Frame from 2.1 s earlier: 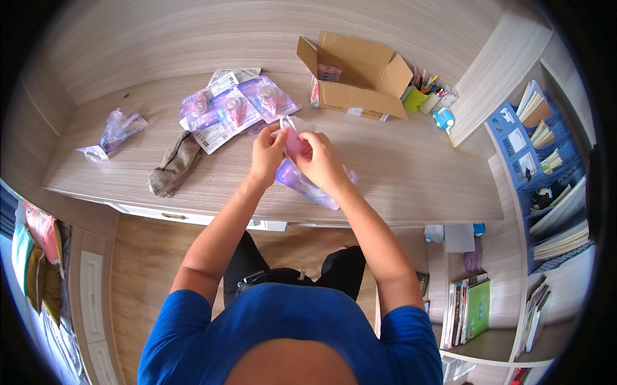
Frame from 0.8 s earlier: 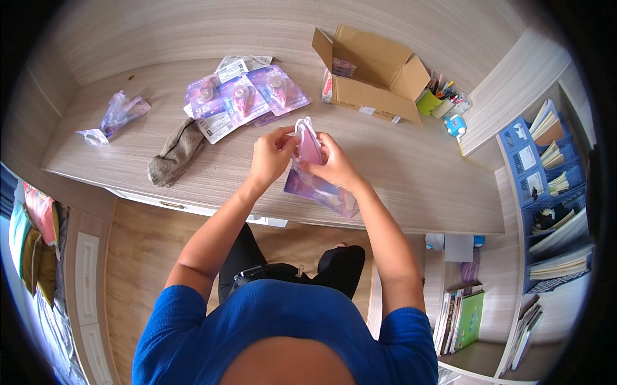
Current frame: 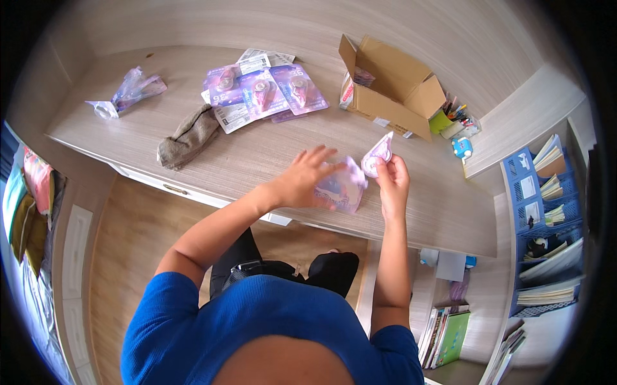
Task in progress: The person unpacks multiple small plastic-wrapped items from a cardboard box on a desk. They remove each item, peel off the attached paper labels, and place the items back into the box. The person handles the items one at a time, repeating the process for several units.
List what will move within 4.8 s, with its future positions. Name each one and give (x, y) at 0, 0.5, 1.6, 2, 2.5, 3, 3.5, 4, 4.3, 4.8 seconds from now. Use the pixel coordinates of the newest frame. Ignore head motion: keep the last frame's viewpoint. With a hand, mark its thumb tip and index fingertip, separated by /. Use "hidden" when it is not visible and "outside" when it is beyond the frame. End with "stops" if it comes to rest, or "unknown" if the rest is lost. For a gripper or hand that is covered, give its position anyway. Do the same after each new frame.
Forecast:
pink correction tape dispenser: (377, 156) (426, 195) (377, 79) (359, 76) (365, 73) stops
purple blister pack: (340, 186) (212, 72) (156, 100) stops
pink correction tape dispenser: (299, 90) (299, 90) (299, 90) (299, 90) (299, 90) (299, 86) (315, 106) (339, 136) (349, 148) (350, 168)
purple blister pack: (299, 90) (299, 90) (299, 90) (299, 90) (299, 90) (299, 84) (336, 143) (331, 135) (344, 146) (354, 166)
left hand: (329, 191)/(345, 162) (219, 93)/(209, 59) (334, 160)/(340, 155) (333, 160)/(339, 155) (335, 156)/(340, 152) (291, 80)/(292, 76) (328, 135)/(330, 99) (332, 155)/(371, 138) (347, 176)/(365, 147) (346, 176)/(362, 160)
right hand: (378, 160)/(379, 155) (428, 204)/(428, 188) (384, 77)/(383, 78) (367, 76)/(363, 74) (376, 52)/(371, 56) (379, 162)/(378, 161) (359, 155)/(360, 138) (363, 179)/(358, 157) (370, 178)/(363, 170) (366, 187)/(363, 192)

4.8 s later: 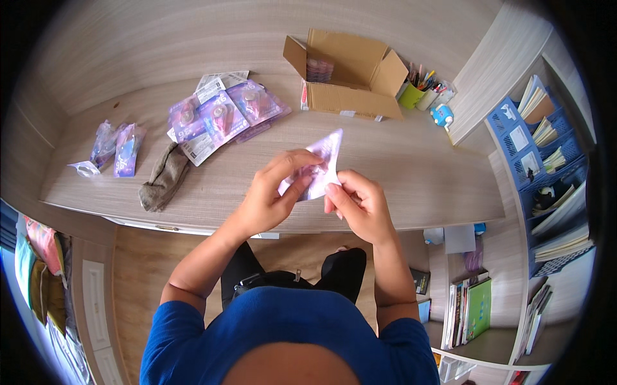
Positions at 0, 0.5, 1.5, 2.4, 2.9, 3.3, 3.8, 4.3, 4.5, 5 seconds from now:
purple blister pack: (313, 169) (331, 179) (319, 170) (320, 163) (311, 165) (308, 163) (299, 181) (299, 179) (298, 180) (293, 181)
left hand: (308, 181)/(319, 161) (323, 187)/(328, 174) (304, 170)/(306, 159) (314, 168)/(310, 158) (289, 142)/(303, 151) (290, 143)/(300, 145) (293, 162)/(295, 155) (285, 154)/(298, 158) stops
right hand: (329, 189)/(328, 194) (327, 197)/(321, 196) (324, 185)/(325, 173) (344, 158)/(332, 157) (342, 157)/(333, 155) (343, 157)/(335, 148) (315, 154)/(312, 141) (301, 166)/(309, 150) stops

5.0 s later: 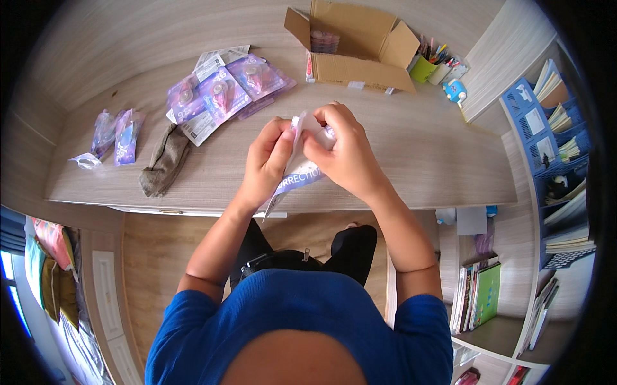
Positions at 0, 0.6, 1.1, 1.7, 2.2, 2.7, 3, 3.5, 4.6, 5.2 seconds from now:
pink correction tape dispenser: hidden hidden hidden hidden (309, 154) hidden hidden hidden (284, 130) (296, 132)
purple blister pack: (299, 159) (293, 155) (307, 144) (298, 132) (298, 142) (309, 165) (309, 175) (317, 178) (300, 153) (303, 154)
left hand: (289, 131)/(302, 132) (288, 130)/(296, 127) (285, 130)/(296, 125) (250, 114)/(274, 102) (317, 174)/(300, 144) (292, 137)/(312, 129) (293, 143)/(321, 139) (302, 157)/(316, 137) (291, 123)/(287, 124) (303, 138)/(289, 118)
right hand: (304, 140)/(315, 122) (303, 144)/(305, 126) (313, 127)/(333, 99) (323, 142)/(316, 131) (346, 143)/(344, 126) (319, 153)/(337, 113) (318, 152)/(327, 132) (327, 151)/(333, 142) (305, 192)/(314, 135) (304, 183)/(308, 147)

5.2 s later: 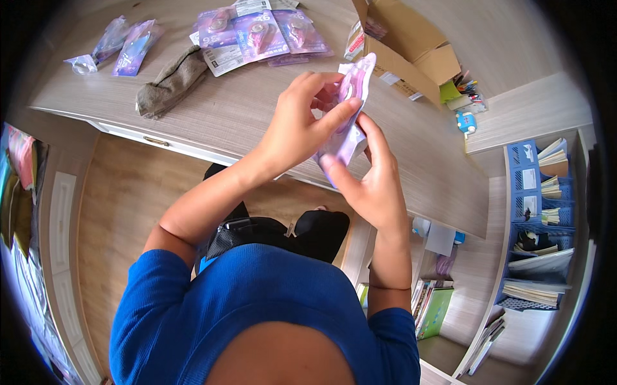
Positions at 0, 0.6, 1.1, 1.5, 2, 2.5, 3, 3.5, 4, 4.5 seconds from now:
pink correction tape dispenser: (349, 96) (363, 118) (377, 110) (383, 120) (380, 113) (346, 100) (351, 106) (326, 104) stops
purple blister pack: (347, 120) (345, 152) (369, 140) (372, 149) (371, 141) (354, 125) (360, 130) (348, 111) (344, 98) (346, 122)
left hand: (355, 105)/(344, 80) (363, 121)/(358, 118) (353, 150)/(366, 124) (355, 155)/(366, 128) (355, 155)/(367, 111) (351, 126)/(343, 91) (347, 133)/(349, 94) (340, 133)/(330, 81) (345, 148)/(323, 81) (346, 147)/(342, 96)
right hand: (339, 149)/(355, 115) (351, 156)/(351, 145) (386, 148)/(377, 140) (384, 149)/(381, 147) (376, 147)/(376, 135) (357, 152)/(366, 135) (367, 148)/(367, 142) (357, 150)/(362, 139) (374, 141)/(377, 132) (378, 142)/(370, 136)

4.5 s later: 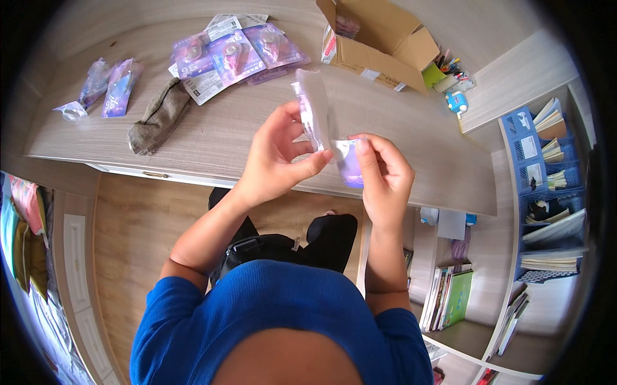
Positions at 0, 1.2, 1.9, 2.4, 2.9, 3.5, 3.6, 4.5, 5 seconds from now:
pink correction tape dispenser: (307, 114) (336, 116) (332, 119) (340, 121) (332, 112) (309, 110) (312, 107) (324, 100) (318, 92)
purple blister pack: (326, 130) (342, 143) (336, 141) (345, 142) (340, 130) (325, 125) (325, 124) (319, 141) (317, 131)
left hand: (330, 154)/(317, 105) (338, 158)/(332, 108) (338, 158)/(323, 112) (341, 160)/(332, 116) (335, 148)/(329, 101) (323, 136)/(325, 101) (323, 135)/(323, 97) (320, 109)/(320, 92) (315, 105)/(316, 88)
right hand: (360, 143)/(352, 138) (350, 151)/(349, 133) (349, 153)/(350, 141) (353, 147)/(358, 128) (343, 141)/(349, 125) (333, 132)/(337, 111) (333, 131)/(337, 108) (322, 117)/(331, 93) (330, 94)/(335, 70)

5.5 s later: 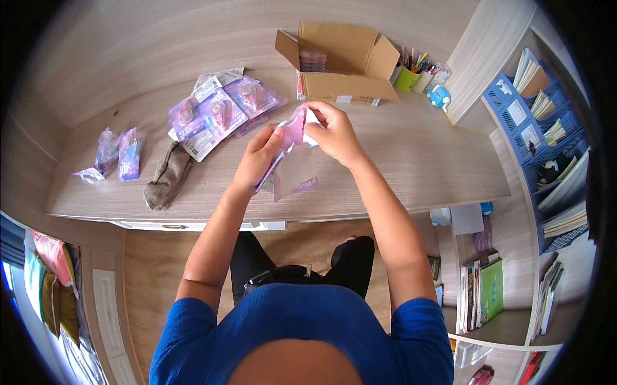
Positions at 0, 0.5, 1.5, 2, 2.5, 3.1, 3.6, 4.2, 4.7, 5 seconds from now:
pink correction tape dispenser: (294, 130) (298, 133) (339, 94) (295, 136) (293, 152) (384, 68) (331, 58) (329, 73) (316, 85) (316, 82)
purple blister pack: (289, 159) (290, 163) (264, 140) stops
left hand: (280, 129)/(291, 134) (281, 133)/(298, 136) (269, 137)/(268, 127) (295, 156)/(290, 117) (300, 177)/(286, 128) (264, 136)/(262, 114) (233, 134)/(235, 127) (238, 139)/(238, 130) (240, 140)/(242, 131) (254, 146)/(251, 130)
right hand: (304, 125)/(301, 109) (312, 122)/(304, 111) (356, 90)/(355, 81) (330, 149)/(331, 129) (337, 164)/(338, 134) (384, 73)/(378, 72) (333, 55)/(331, 57) (331, 69)/(328, 71) (316, 82)/(314, 85) (313, 78)/(311, 81)

